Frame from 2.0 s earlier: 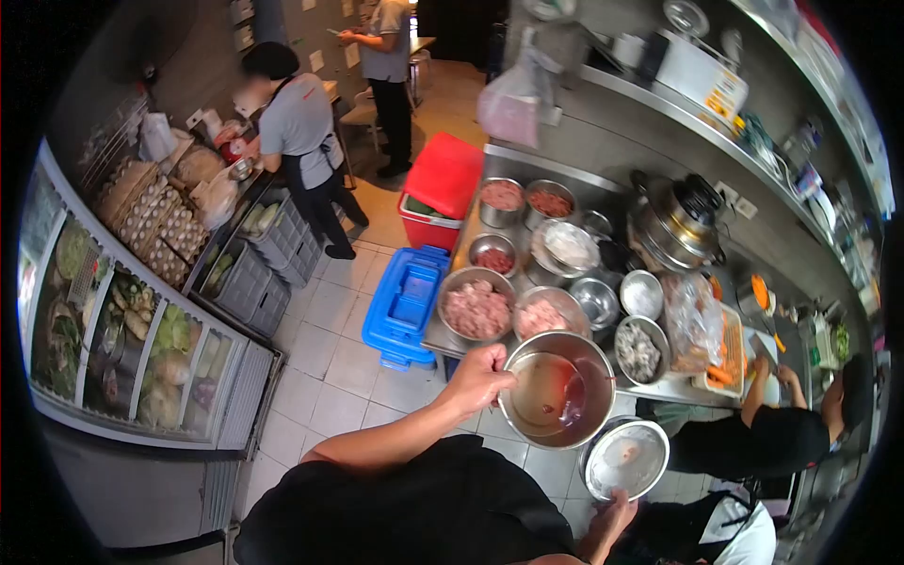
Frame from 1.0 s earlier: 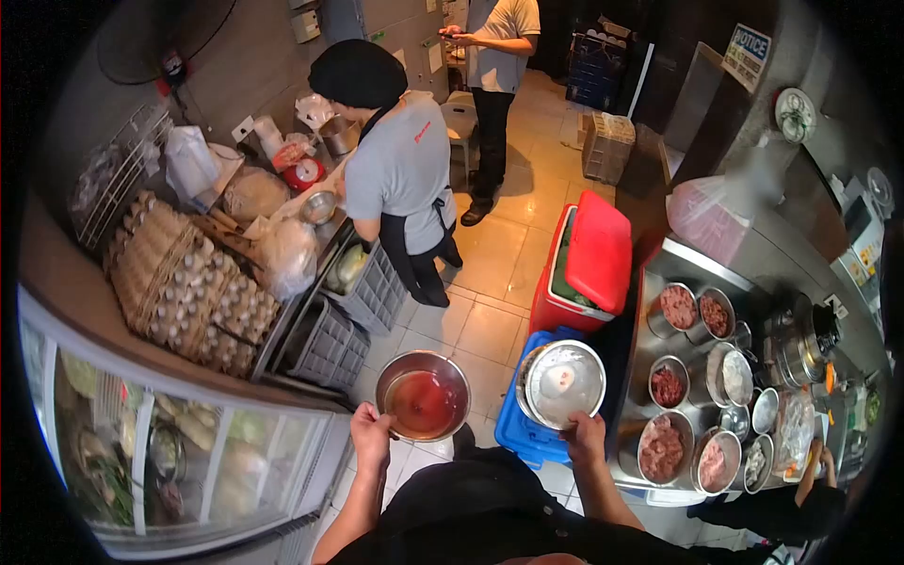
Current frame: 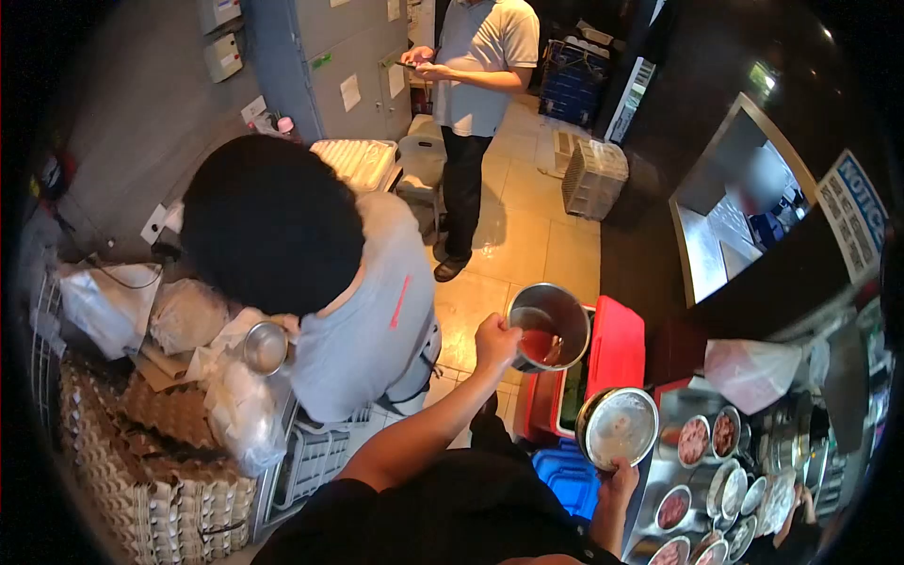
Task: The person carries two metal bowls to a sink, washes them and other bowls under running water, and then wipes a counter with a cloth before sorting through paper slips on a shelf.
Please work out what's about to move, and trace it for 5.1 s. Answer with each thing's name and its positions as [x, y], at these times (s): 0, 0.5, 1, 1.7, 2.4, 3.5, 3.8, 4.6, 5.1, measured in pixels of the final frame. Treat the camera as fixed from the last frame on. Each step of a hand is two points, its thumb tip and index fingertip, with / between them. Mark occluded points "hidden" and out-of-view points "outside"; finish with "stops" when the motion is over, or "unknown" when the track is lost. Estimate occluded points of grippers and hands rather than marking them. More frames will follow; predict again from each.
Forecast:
deep metal bowl with red liquid: [548, 328] [556, 190] [508, 152] [463, 110] [447, 82] [487, 149] [489, 122] [472, 89] [472, 94]
stack of shallow metal bowls: [619, 428] [627, 294] [604, 222] [556, 156] [545, 147] stops
left hand: [515, 327]/[504, 332] [530, 183]/[522, 183] [487, 146]/[480, 143] [445, 107]/[432, 100] [428, 70]/[413, 62] [485, 153]/[456, 151] [482, 124]/[455, 117] [454, 83]/[436, 72] [453, 88]/[435, 77]
right hand: [615, 455]/[621, 444] [633, 311]/[633, 306] [609, 234]/[608, 234] [569, 159]/[566, 160] [558, 148]/[555, 149] stops

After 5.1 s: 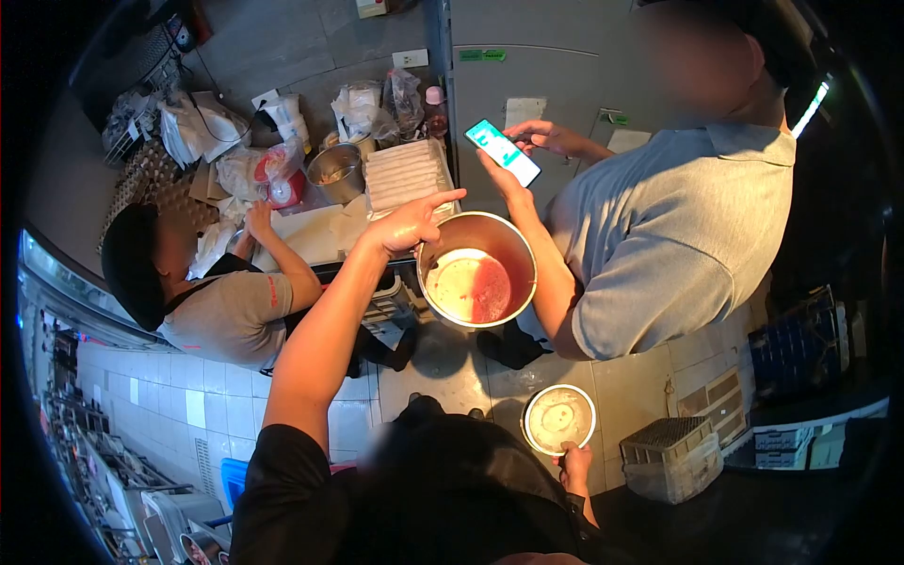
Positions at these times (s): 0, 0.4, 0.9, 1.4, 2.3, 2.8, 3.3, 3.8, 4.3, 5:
deep metal bowl with red liquid: [477, 270] [470, 277] [479, 208] [441, 299] [511, 237] [516, 242] [469, 294] [402, 338] [364, 369] [332, 397]
stack of shallow metal bowls: [559, 420] [560, 418] [562, 418] [560, 414] [563, 421] [561, 419] [561, 412] [545, 395] [500, 377] [460, 379]
left hand: [432, 237]/[462, 191] [427, 245]/[452, 196] [437, 178]/[459, 135] [400, 273]/[421, 223] [478, 197]/[508, 158] [480, 200]/[512, 162] [430, 277]/[432, 230] [371, 350]/[359, 330] [334, 385]/[324, 374] [308, 412]/[298, 406]
right hand: [566, 441]/[570, 434] [567, 438]/[570, 430] [570, 438]/[574, 432] [568, 436]/[571, 429] [569, 442]/[573, 436] [571, 440]/[574, 434] [570, 433]/[573, 427] [559, 412]/[561, 406] [516, 393]/[520, 385] [478, 396]/[482, 389]

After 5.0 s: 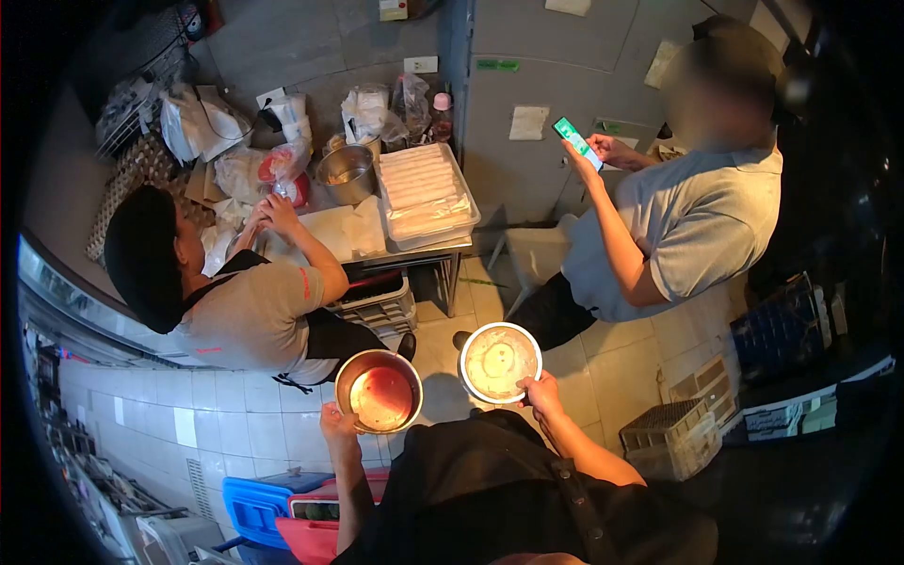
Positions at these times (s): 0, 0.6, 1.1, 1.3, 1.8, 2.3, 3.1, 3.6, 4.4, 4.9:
deep metal bowl with red liquid: [379, 391] [392, 399] [357, 458] [313, 484] [256, 514] [236, 508] [173, 505] [155, 495] [136, 511] [130, 507]
stack of shallow metal bowls: [500, 363] [498, 355] [451, 378] [407, 390] [286, 436] [203, 437] [179, 394] [165, 369] [113, 448] [126, 503]
left hand: [354, 410]/[342, 405] [374, 423]/[361, 424] [352, 491]/[339, 494] [319, 515]/[308, 520] [270, 538]/[265, 542] [252, 529]/[248, 535] [184, 521]/[182, 526] [163, 507]/[163, 512] [143, 518]/[144, 522] [131, 499]/[131, 498]
right hand: [519, 377]/[521, 371] [520, 364]/[518, 357] [472, 374]/[467, 368] [426, 384]/[422, 378] [300, 425]/[298, 421] [215, 428]/[215, 427] [184, 391]/[186, 387] [168, 366]/[171, 363] [112, 439]/[113, 439] [119, 491]/[123, 495]

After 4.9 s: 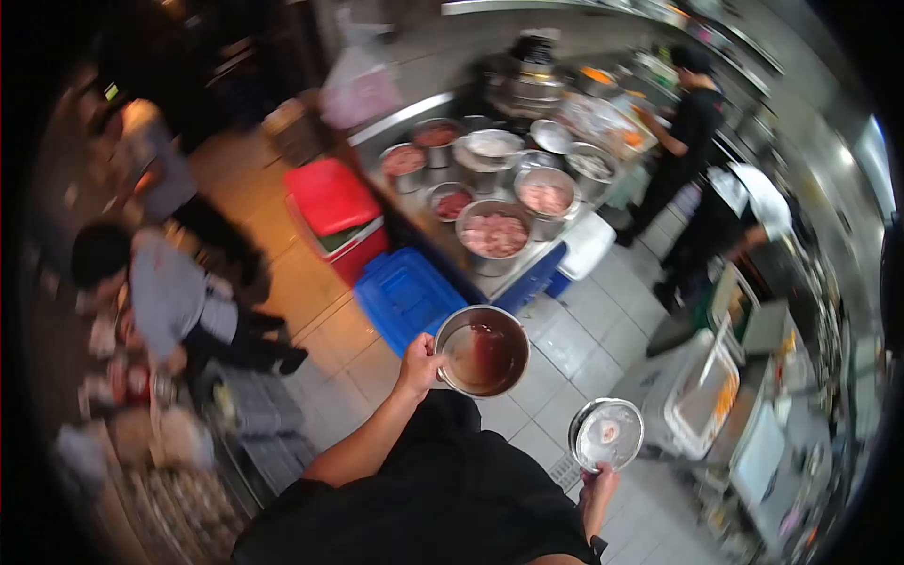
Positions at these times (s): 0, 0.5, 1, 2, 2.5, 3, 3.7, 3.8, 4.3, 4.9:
deep metal bowl with red liquid: [480, 352] [302, 315] [172, 282] [392, 382] [395, 386] [396, 390] [397, 393] stops
stack of shallow metal bowls: [606, 435] [591, 417] [571, 399] stops
left hand: [446, 353]/[435, 347] [277, 346]/[265, 350] [157, 308]/[150, 313] [365, 399]/[352, 398] [367, 404]/[354, 401] [370, 408]/[358, 408] [371, 410]/[357, 409] [372, 410]/[356, 410] [369, 411]/[357, 411] [366, 416]/[352, 417]
right hand: [600, 460]/[604, 453] [595, 442]/[595, 434] [577, 426]/[578, 421] stops

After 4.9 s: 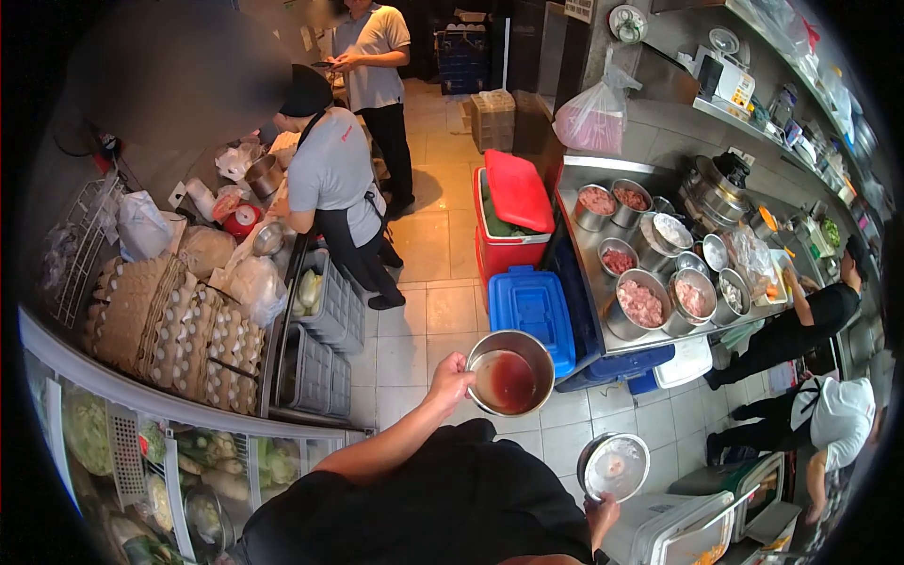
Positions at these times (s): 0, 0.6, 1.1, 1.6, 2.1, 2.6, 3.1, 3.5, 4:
deep metal bowl with red liquid: [510, 373] [511, 371] [508, 371] [447, 238] [482, 259] [603, 422] [653, 426] [696, 386] [692, 360]
stack of shallow metal bowls: [614, 468] [616, 469] [617, 470] [620, 479] [628, 495] [629, 531] [655, 520] [709, 477] [730, 414]
left hand: [477, 374]/[464, 368] [477, 373]/[466, 366] [475, 372]/[465, 364] [403, 246]/[392, 240] [446, 266]/[437, 259] [577, 416]/[578, 407] [636, 417]/[636, 407] [680, 377]/[678, 369] [673, 364]/[668, 359]
right hand: [602, 493]/[606, 489] [605, 493]/[610, 488] [607, 492]/[610, 488] [611, 502]/[612, 499] [619, 516]/[621, 512] [617, 548]/[619, 547] [645, 536]/[646, 534] [701, 493]/[703, 492] [730, 432]/[729, 427]

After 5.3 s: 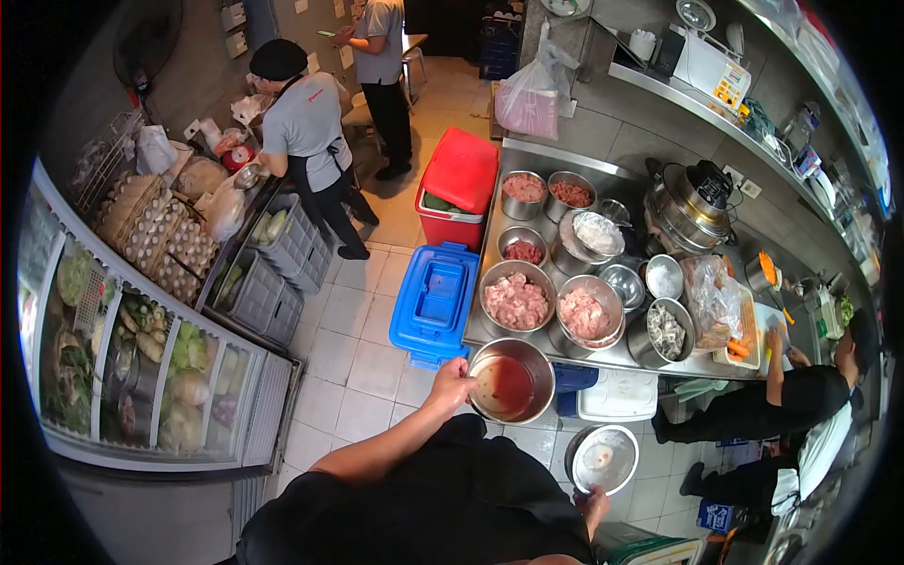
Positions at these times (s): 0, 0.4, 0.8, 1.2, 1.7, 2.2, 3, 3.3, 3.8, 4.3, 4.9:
deep metal bowl with red liquid: [510, 381] [511, 383] [514, 385] [527, 383] [551, 388] [550, 380] [542, 383] [583, 410] [656, 424] [729, 376] [740, 350]
stack of shallow metal bowls: [603, 459] [602, 456] [601, 457] [603, 464] [598, 488] [590, 484] [594, 478] [608, 514] [633, 508] [681, 451] [701, 433]
left hand: [477, 379]/[466, 373] [478, 379]/[467, 373] [479, 384]/[471, 373] [496, 379]/[488, 369] [525, 375]/[522, 364] [525, 365]/[522, 354] [516, 369]/[514, 358] [563, 395]/[564, 383] [641, 407]/[644, 396] [716, 358]/[718, 346] [728, 331]/[729, 320]
right hand: [593, 484]/[595, 481] [589, 483]/[593, 479] [590, 482]/[591, 479] [592, 487]/[597, 483] [583, 507]/[588, 506] [572, 503]/[577, 501] [578, 498]/[581, 497] [589, 533]/[592, 533] [620, 526]/[621, 526] [672, 461]/[671, 462] [694, 443]/[691, 446]

